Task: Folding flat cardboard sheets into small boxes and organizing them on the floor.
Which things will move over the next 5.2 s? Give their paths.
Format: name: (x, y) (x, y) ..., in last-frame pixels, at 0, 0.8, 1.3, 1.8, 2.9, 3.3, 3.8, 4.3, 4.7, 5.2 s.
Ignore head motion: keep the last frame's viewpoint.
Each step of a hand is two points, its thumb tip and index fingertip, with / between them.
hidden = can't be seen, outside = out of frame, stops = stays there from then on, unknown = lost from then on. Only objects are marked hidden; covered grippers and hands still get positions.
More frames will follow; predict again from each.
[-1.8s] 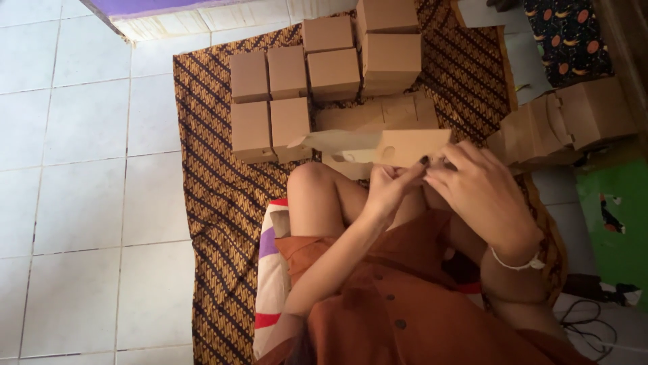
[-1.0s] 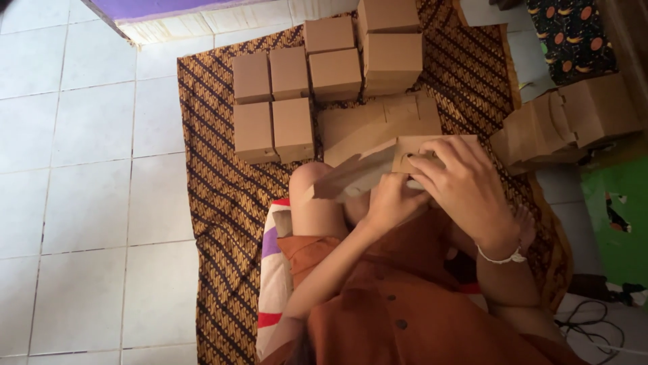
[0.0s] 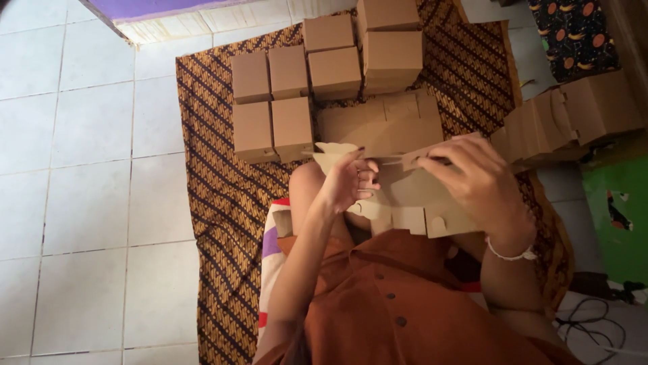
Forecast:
brown cardboard box with scalloped flap: (403, 182) (391, 167) (389, 168) (387, 166) (385, 167) (383, 167) (379, 167) (366, 171) (359, 136) (342, 122)
left hand: (358, 150)/(375, 170) (365, 184)/(385, 169) (395, 169)/(405, 163) (401, 164)/(402, 166) (400, 170)/(391, 174) (398, 166)/(397, 177) (398, 163)/(394, 172) (379, 164)/(378, 162) (341, 149)/(337, 149) (289, 151)/(299, 143)
right hand: (431, 158)/(427, 159) (420, 146)/(419, 149) (419, 153)/(418, 154) (408, 152)/(409, 156) (406, 157)/(410, 164) (404, 158)/(408, 164) (400, 156)/(402, 160) (395, 167)/(393, 166) (390, 176)/(371, 168) (434, 152)/(433, 116)

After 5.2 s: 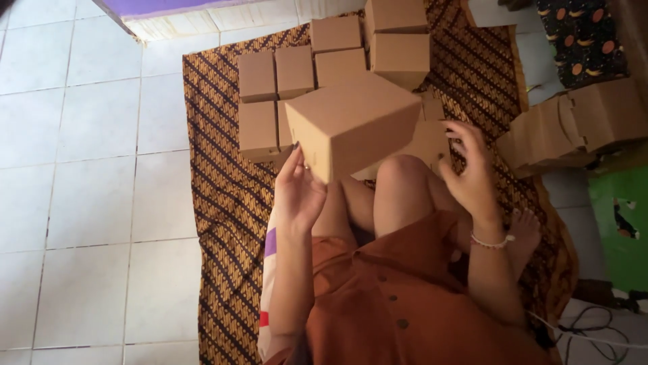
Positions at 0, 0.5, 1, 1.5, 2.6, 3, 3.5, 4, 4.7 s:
brown cardboard box with scalloped flap: (349, 124) (351, 165) (342, 166) (355, 150) (359, 163) (355, 167) (364, 168) (364, 169) (372, 161)
left hand: (296, 151)/(306, 143) (291, 161)/(307, 153) (296, 164)/(313, 149) (396, 190)/(369, 162) (367, 165)/(358, 156) (373, 170)/(364, 156) (407, 201)/(392, 175) (399, 191)/(396, 182) (385, 173)/(393, 173)
right hand: (441, 156)/(442, 120) (419, 178)/(422, 143) (431, 159)/(432, 152) (433, 151)/(435, 156) (399, 176)/(399, 177) (393, 177)/(393, 163) (398, 159)/(398, 156) (401, 161)/(399, 159) (401, 158)/(401, 160)

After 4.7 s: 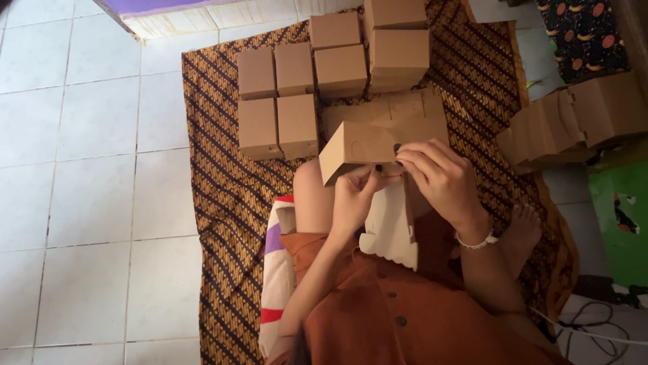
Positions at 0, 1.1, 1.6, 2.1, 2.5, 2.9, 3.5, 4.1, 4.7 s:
brown cardboard box with scalloped flap: (370, 157) (368, 152) (368, 150) (352, 148) (325, 141) (315, 142) (352, 161) (353, 167) (360, 165)
left hand: (383, 168)/(391, 169) (381, 164)/(389, 176) (377, 164)/(384, 169) (363, 156)/(362, 156) (340, 151)/(333, 147) (341, 149)/(325, 140) (371, 167)/(357, 145) (425, 192)/(396, 190) (386, 183)/(389, 183)
right hand: (399, 153)/(399, 156) (392, 156)/(389, 153) (393, 158)/(396, 160) (401, 174)/(376, 162) (398, 197)/(389, 172) (386, 172)/(391, 165) (401, 165)/(405, 169) (392, 162)/(398, 169) (408, 153)/(405, 157)

